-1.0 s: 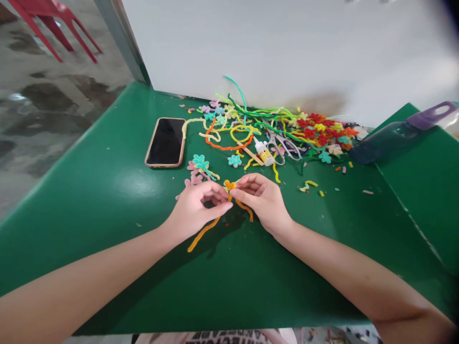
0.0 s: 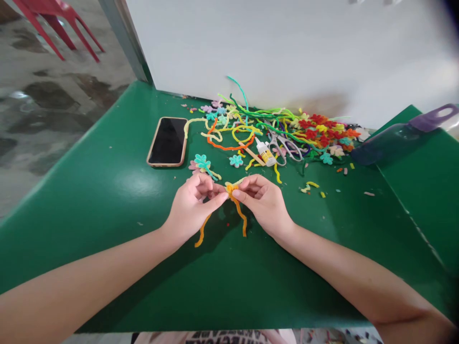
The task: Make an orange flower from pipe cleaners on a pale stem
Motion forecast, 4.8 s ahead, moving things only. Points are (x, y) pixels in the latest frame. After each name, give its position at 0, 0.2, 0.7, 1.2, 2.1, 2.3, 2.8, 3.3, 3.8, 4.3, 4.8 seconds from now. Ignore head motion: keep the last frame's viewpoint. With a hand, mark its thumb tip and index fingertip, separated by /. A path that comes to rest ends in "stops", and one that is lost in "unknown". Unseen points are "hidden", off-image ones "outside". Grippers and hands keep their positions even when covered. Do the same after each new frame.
left hand: (225, 195)/(209, 192) (226, 194)/(208, 192) (230, 198)/(224, 184) (229, 196)/(218, 183) (227, 194)/(215, 181) (230, 197)/(221, 181) (228, 195)/(221, 188) (230, 199)/(222, 191) (227, 193)/(220, 187) (227, 192)/(221, 185) (227, 194)/(218, 189)
right hand: (232, 194)/(242, 190) (232, 195)/(243, 191) (237, 188)/(245, 186) (235, 190)/(243, 187) (233, 192)/(243, 190) (234, 191)/(242, 188) (232, 195)/(241, 192) (232, 195)/(241, 191) (231, 198)/(239, 191) (230, 199)/(240, 190) (229, 207)/(240, 196)

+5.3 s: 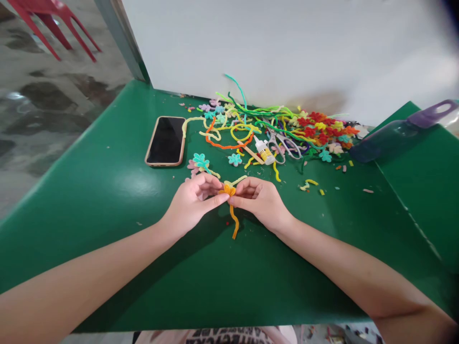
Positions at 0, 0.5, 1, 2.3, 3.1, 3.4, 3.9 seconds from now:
left hand: (228, 195)/(219, 190) (224, 193)/(212, 190) (225, 193)/(216, 187) (222, 198)/(222, 189) (228, 201)/(219, 180) (229, 198)/(217, 180) (223, 198)/(217, 192)
right hand: (228, 205)/(238, 195) (227, 205)/(235, 195) (230, 197)/(239, 192) (236, 197)/(241, 198) (244, 205)/(241, 211) (240, 206)/(240, 212) (229, 198)/(241, 196)

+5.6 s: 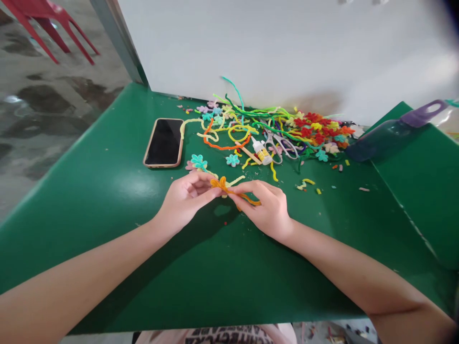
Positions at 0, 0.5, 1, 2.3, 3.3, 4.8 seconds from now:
left hand: (221, 191)/(216, 182) (220, 193)/(217, 186) (217, 184)/(216, 183) (233, 206)/(226, 193) (223, 190)/(222, 186) (226, 194)/(223, 189)
right hand: (234, 195)/(233, 194) (228, 197)/(237, 194) (232, 194)/(233, 192) (239, 190)/(245, 200) (237, 192)/(239, 197) (233, 192)/(225, 185)

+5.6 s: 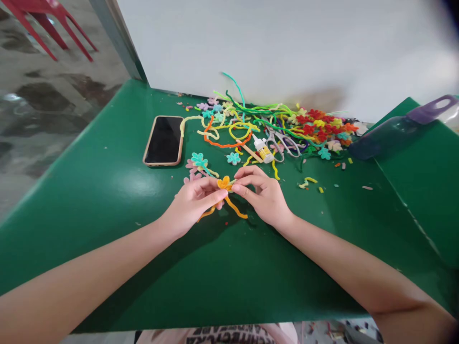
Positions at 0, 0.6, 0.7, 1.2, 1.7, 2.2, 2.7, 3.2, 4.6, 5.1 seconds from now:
orange pipe cleaner flower: (225, 185) (226, 190) (226, 190) (215, 178) (218, 180) (217, 182) (219, 182) (220, 184) (224, 193) (224, 196)
left hand: (229, 192)/(226, 193) (232, 200)/(225, 199) (233, 202)/(226, 200) (222, 182)/(220, 180) (217, 179)/(219, 183) (220, 182)/(222, 182) (224, 187)/(225, 188) (227, 189)/(227, 194) (230, 197)/(227, 194) (233, 200)/(229, 189)
right hand: (232, 188)/(232, 190) (231, 186)/(230, 194) (231, 186)/(229, 195) (235, 190)/(232, 184) (231, 193)/(227, 190) (234, 192)/(232, 185) (233, 192)/(230, 189) (237, 185)/(238, 182) (240, 193)/(233, 195) (237, 193)/(230, 198)

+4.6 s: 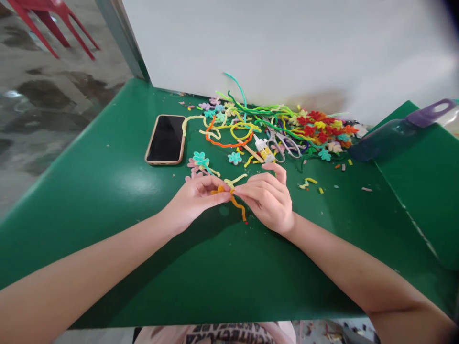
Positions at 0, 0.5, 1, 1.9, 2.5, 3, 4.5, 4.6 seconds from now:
left hand: (232, 196)/(229, 193) (235, 198)/(230, 187) (229, 192)/(223, 184) (229, 192)/(222, 185) stops
right hand: (241, 192)/(235, 194) (238, 192)/(232, 196) (241, 187)/(238, 189) (233, 193)/(237, 192) (234, 193)/(237, 192) (241, 182)/(244, 184) (234, 188)/(237, 188) (234, 188)/(238, 187)

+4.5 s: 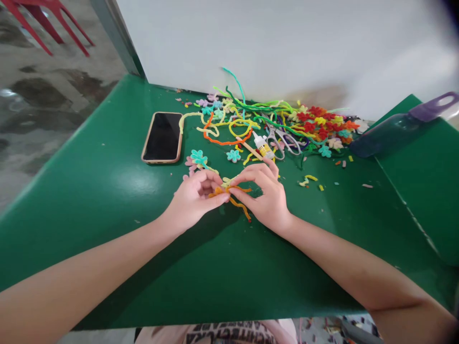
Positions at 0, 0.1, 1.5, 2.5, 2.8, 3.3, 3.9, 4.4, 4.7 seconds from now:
left hand: (231, 197)/(221, 187) (231, 198)/(221, 187) (232, 195)/(221, 188) (230, 191)/(218, 186) (229, 190)/(217, 186) (230, 192)/(215, 189) (222, 185)/(209, 176) (227, 191)/(218, 165) (226, 189)/(218, 165)
right hand: (233, 187)/(236, 187) (233, 187)/(236, 186) (235, 184)/(237, 188) (238, 188)/(235, 188) (237, 192)/(234, 194) (233, 205)/(231, 209) (239, 181)/(239, 177) (230, 199)/(232, 192) (227, 198)/(234, 183)

